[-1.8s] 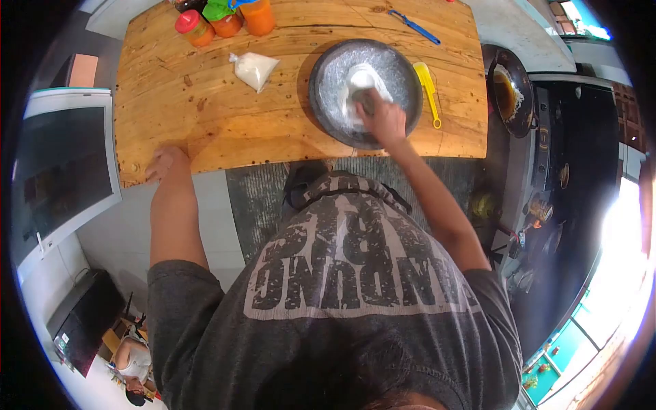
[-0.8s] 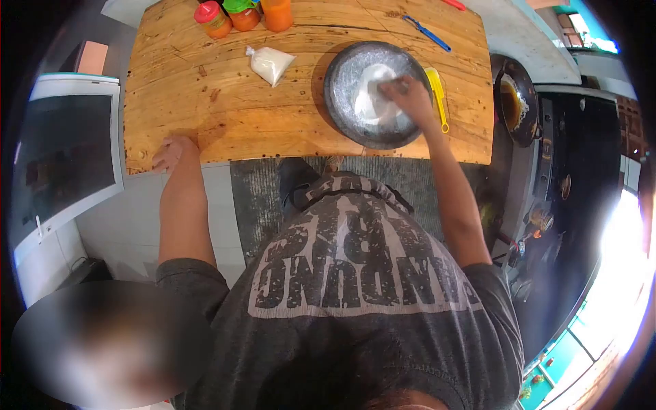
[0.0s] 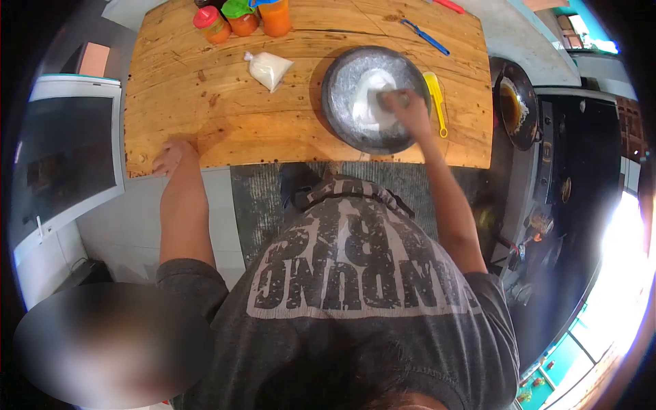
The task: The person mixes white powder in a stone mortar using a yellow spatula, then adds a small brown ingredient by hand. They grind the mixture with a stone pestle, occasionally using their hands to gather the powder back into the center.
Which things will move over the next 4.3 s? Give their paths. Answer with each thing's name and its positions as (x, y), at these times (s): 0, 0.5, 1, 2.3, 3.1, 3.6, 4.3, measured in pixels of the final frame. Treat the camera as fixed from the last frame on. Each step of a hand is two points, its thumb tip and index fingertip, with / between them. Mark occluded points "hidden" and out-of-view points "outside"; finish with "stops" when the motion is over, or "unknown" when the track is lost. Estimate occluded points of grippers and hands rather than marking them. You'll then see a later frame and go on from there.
grey stone pestle: (391, 100) (372, 109) (380, 90) (376, 80) (372, 82) (370, 93) (377, 85)
right hand: (382, 97)/(391, 87) (361, 115)/(374, 105) (370, 91)/(384, 85) (366, 80)/(380, 73) (361, 83)/(374, 75) (361, 94)/(370, 91) (372, 82)/(380, 75)

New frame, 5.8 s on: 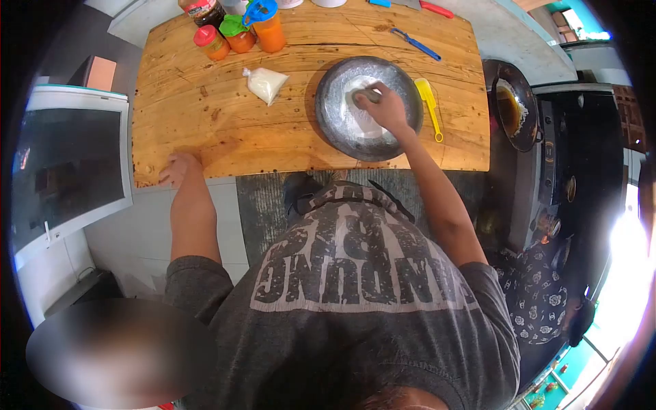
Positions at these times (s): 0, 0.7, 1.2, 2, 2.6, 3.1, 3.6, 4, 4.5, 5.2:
grey stone pestle: (367, 96) (356, 104) (372, 107) (368, 117) (371, 106) (365, 128) (363, 120) (407, 112) (384, 108) (368, 99)
right hand: (359, 101)/(370, 92) (347, 106)/(357, 95) (367, 111)/(375, 101) (359, 123)/(367, 107) (364, 107)/(373, 100) (357, 134)/(365, 121) (353, 125)/(367, 117) (402, 109)/(409, 107) (379, 106)/(385, 101) (359, 102)/(370, 94)

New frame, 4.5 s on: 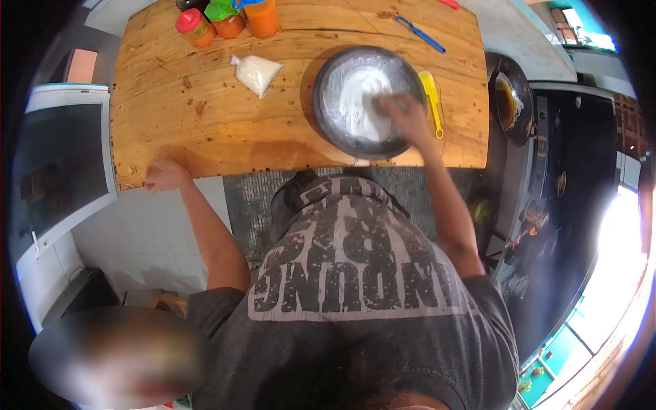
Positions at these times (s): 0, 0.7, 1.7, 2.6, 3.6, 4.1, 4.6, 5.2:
grey stone pestle: (387, 105) (371, 94) (371, 123) (362, 104) (394, 72) (374, 105) (372, 102) (374, 94)
right hand: (383, 102)/(389, 97) (361, 97)/(373, 88) (359, 126)/(372, 114) (353, 110)/(367, 99) (387, 68)/(393, 68) (364, 109)/(376, 98) (364, 105)/(376, 96) (366, 95)/(376, 90)

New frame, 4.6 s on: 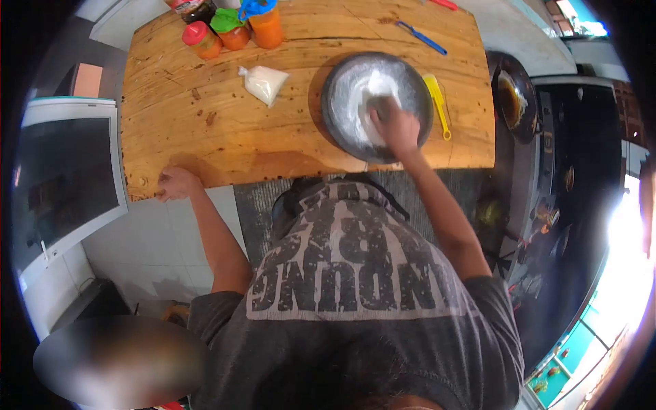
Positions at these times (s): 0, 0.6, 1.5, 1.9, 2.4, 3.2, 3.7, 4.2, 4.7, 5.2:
grey stone pestle: (379, 107) (380, 98) (371, 122) (391, 111) (380, 122) (369, 119) (382, 101) (385, 90) (405, 89) (403, 96)
right hand: (372, 110)/(383, 101) (373, 100)/(382, 95) (365, 123)/(377, 109) (381, 113)/(391, 102) (370, 128)/(381, 115) (361, 122)/(372, 109) (372, 108)/(385, 97) (378, 91)/(389, 85) (401, 85)/(405, 82) (399, 94)/(406, 89)

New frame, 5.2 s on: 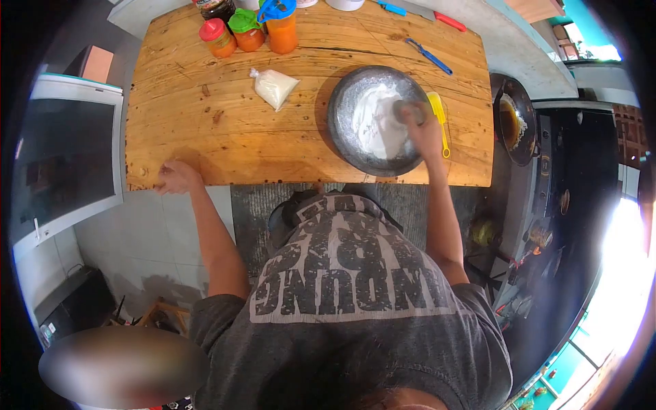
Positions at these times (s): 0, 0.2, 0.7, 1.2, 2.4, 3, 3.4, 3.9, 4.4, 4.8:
grey stone pestle: (407, 112) (415, 110) (392, 121) (377, 127) (394, 124) (383, 105) (382, 110) (401, 86) (384, 80) (380, 79)
right hand: (403, 109)/(411, 105) (409, 106)/(420, 100) (384, 122)/(397, 116) (367, 133)/(379, 122) (388, 123)/(398, 117) (375, 107)/(388, 101) (374, 111)/(388, 104) (399, 83)/(412, 83) (378, 79)/(392, 75) (373, 79)/(387, 74)

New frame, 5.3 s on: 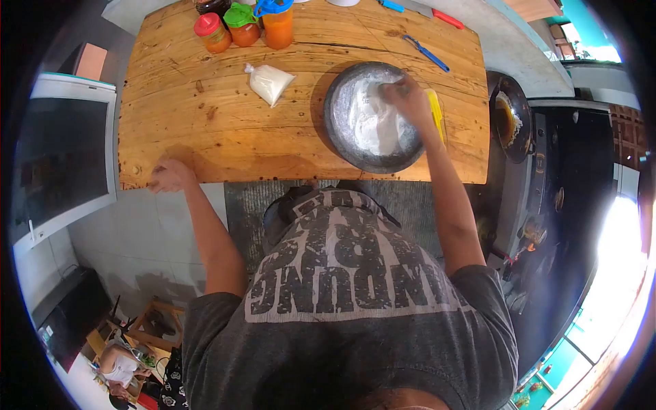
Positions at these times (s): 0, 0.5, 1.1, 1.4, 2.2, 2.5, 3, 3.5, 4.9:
grey stone pestle: (391, 91) (379, 111) (378, 91) (374, 114) (376, 121) (390, 111) (382, 127) (378, 102) (394, 106)
right hand: (386, 88)/(399, 83) (369, 113)/(385, 100) (369, 90)/(385, 84) (363, 118)/(377, 110) (367, 124)/(381, 115) (386, 108)/(400, 104) (371, 131)/(386, 123) (368, 102)/(385, 97) (389, 101)/(401, 98)

